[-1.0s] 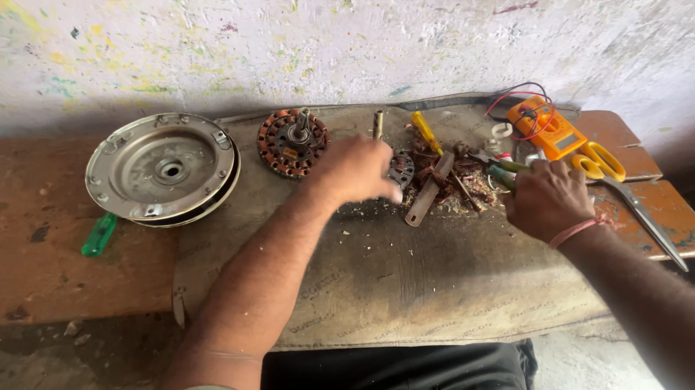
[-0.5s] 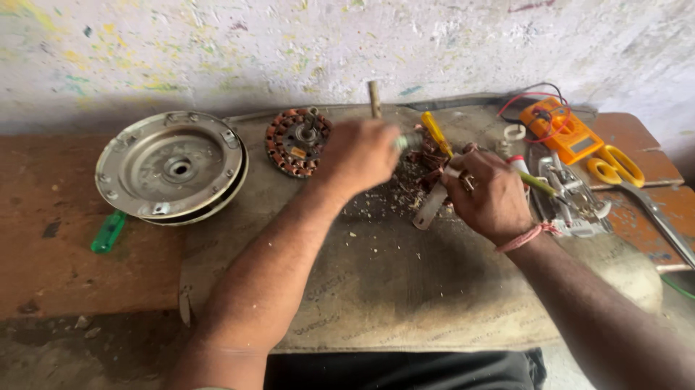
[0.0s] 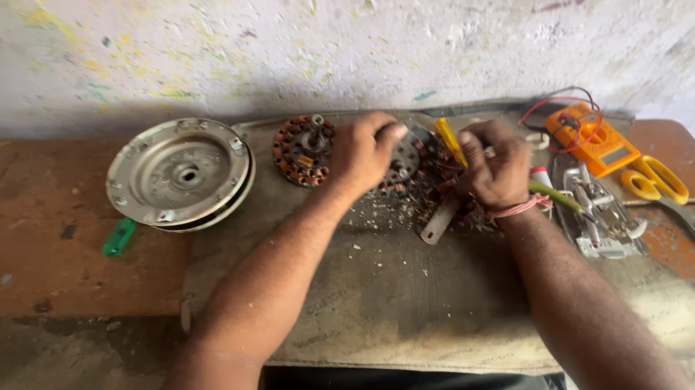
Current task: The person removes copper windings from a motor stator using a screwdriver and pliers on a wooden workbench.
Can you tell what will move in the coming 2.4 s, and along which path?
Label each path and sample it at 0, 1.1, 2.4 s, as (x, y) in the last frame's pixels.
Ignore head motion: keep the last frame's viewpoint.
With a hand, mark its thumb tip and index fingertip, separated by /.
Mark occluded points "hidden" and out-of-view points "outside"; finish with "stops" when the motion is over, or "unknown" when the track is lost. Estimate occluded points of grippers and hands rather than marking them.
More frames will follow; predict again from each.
flat metal saw blade: (444, 213) (444, 213) (479, 177)
left hand: (403, 132)/(397, 131) (396, 156)/(388, 118) (397, 141)/(386, 136)
right hand: (461, 135)/(462, 138) (469, 169)/(459, 158) (476, 154)/(484, 160)

